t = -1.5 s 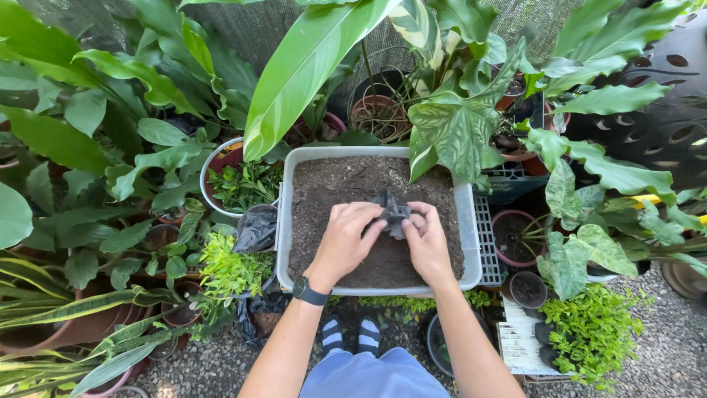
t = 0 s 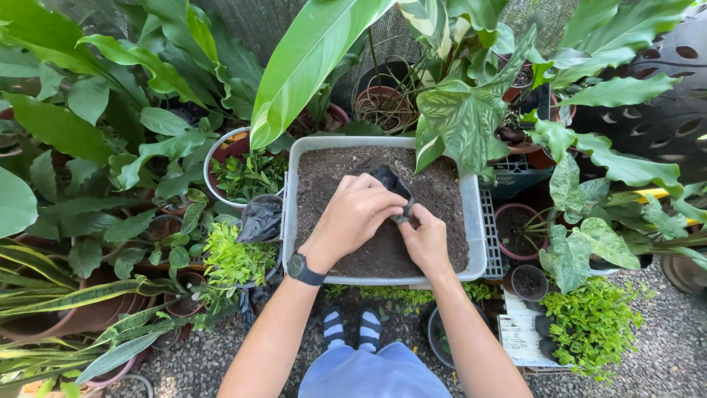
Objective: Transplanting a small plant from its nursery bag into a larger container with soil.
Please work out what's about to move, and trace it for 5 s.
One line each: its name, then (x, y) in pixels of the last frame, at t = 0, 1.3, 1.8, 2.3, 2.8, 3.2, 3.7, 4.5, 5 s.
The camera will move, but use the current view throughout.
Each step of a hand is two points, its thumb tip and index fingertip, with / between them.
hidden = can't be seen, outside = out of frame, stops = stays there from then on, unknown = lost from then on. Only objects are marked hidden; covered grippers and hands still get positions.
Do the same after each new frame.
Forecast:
small black plastic nursery bag: (391, 190) (391, 206) (396, 203) (401, 209) (403, 210) (396, 204) (393, 192) (396, 205) (402, 220)
left hand: (394, 212)/(398, 202) (377, 204)/(369, 214) (377, 209)/(366, 196) (379, 201)/(384, 191) (378, 210)/(380, 193) (373, 196)/(385, 187) (366, 188)/(376, 177) (377, 196)/(381, 190) (380, 217)/(383, 199)
right hand: (400, 217)/(407, 217) (398, 209)/(402, 210) (407, 195)/(406, 210) (400, 206)/(391, 213) (402, 204)/(390, 207) (400, 202)/(386, 201) (399, 201)/(386, 194) (403, 220)/(397, 213) (406, 244)/(399, 232)

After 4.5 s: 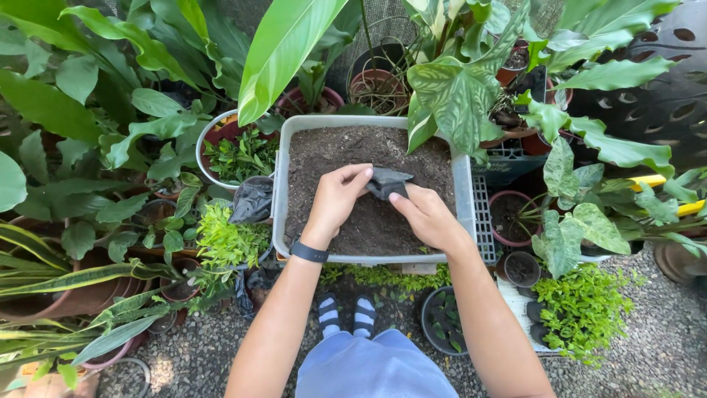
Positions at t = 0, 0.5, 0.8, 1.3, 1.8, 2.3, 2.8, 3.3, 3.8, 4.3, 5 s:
small black plastic nursery bag: (388, 182) (393, 196) (389, 195) (387, 201) (387, 205) (367, 184) (368, 194) (369, 204) (363, 192) (365, 198) (373, 195)
left hand: (368, 172)/(373, 168) (371, 194)/(375, 176) (369, 199)/(373, 176) (366, 203)/(363, 189) (363, 212)/(366, 192) (335, 216)/(343, 194) (337, 215)/(342, 193) (353, 218)/(349, 187) (361, 218)/(349, 183) (364, 217)/(355, 182) (371, 216)/(374, 190)
right hand: (394, 196)/(389, 190) (397, 220)/(390, 209) (393, 203)/(393, 208) (389, 209)/(383, 204) (394, 206)/(394, 213) (357, 195)/(360, 191) (368, 219)/(377, 221) (358, 191)/(366, 196) (360, 188)/(371, 191) (365, 179)/(355, 168) (393, 232)/(397, 210)

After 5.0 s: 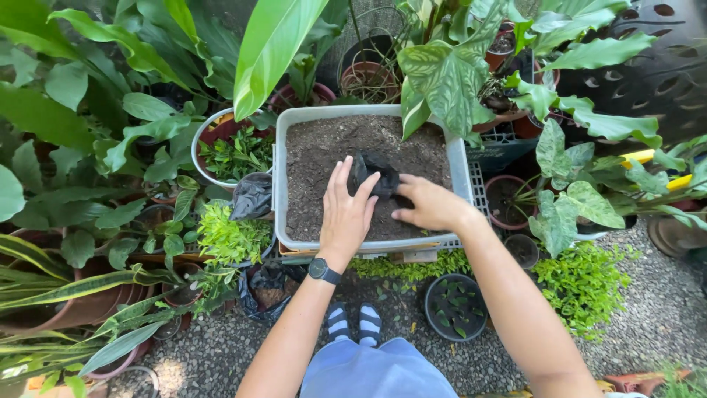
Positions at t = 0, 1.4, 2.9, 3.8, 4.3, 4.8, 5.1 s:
left hand: (374, 199)/(376, 172) (362, 197)/(363, 178) (360, 192)/(356, 177) (365, 166)/(371, 160) (354, 211)/(349, 193) (367, 204)/(363, 176) (366, 199)/(369, 185)
right hand: (397, 215)/(399, 193) (383, 175)/(374, 163) (376, 176)/(367, 173) (409, 165)/(396, 161) (439, 237)/(441, 199) (397, 220)/(411, 172) (406, 234)/(402, 208)

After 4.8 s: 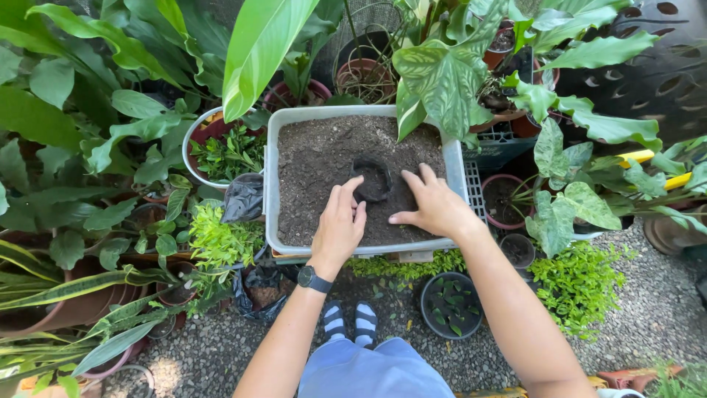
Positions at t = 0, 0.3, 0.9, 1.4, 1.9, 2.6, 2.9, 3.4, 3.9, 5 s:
left hand: (362, 205)/(357, 177) (360, 200)/(363, 187) (359, 198)/(362, 189) (358, 198)/(361, 191) (359, 196)/(362, 189) (360, 195)/(361, 189) (358, 195)/(361, 188) (332, 192)/(333, 181) (346, 192)/(347, 178) (365, 198)/(367, 191)
right hand: (392, 221)/(406, 172) (401, 234)/(398, 209) (377, 182)/(367, 170) (375, 191)/(371, 188) (369, 177)/(367, 171) (372, 177)/(380, 168) (393, 170)/(390, 166) (355, 235)/(341, 225) (421, 225)/(408, 215) (377, 185)/(368, 172)

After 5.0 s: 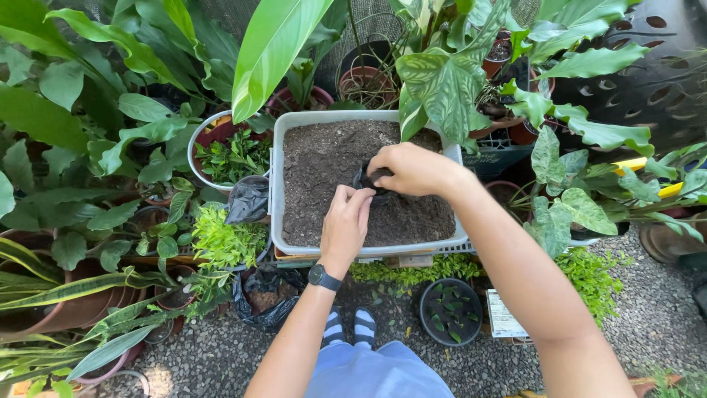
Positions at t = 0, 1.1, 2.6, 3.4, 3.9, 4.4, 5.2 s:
left hand: (369, 200)/(371, 193) (368, 193)/(360, 187) (359, 184)/(364, 171) (358, 206)/(354, 181) (361, 206)/(348, 175) stops
right hand: (381, 186)/(371, 174) (397, 170)/(411, 167) (396, 184)/(387, 175) (400, 223)/(400, 198) (417, 203)/(410, 193) (378, 184)/(365, 175) (379, 194)/(367, 186)

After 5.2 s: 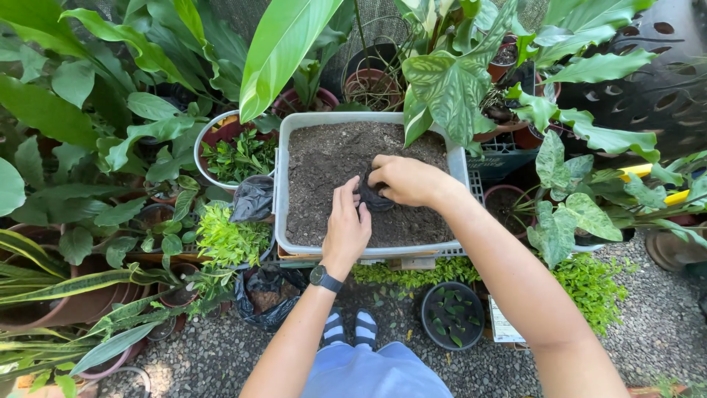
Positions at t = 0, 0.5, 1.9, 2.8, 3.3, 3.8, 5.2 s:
left hand: (364, 205)/(355, 177) (358, 201)/(350, 180) (364, 175)/(355, 188) (364, 205)/(356, 214) (362, 204)/(354, 213) (361, 204)/(355, 212) (365, 206)/(359, 208)
right hand: (383, 196)/(372, 187) (379, 175)/(382, 164) (394, 165)/(401, 182) (416, 210)/(414, 203) (400, 164)/(396, 154) (383, 175)/(375, 170) (416, 212)/(408, 203)

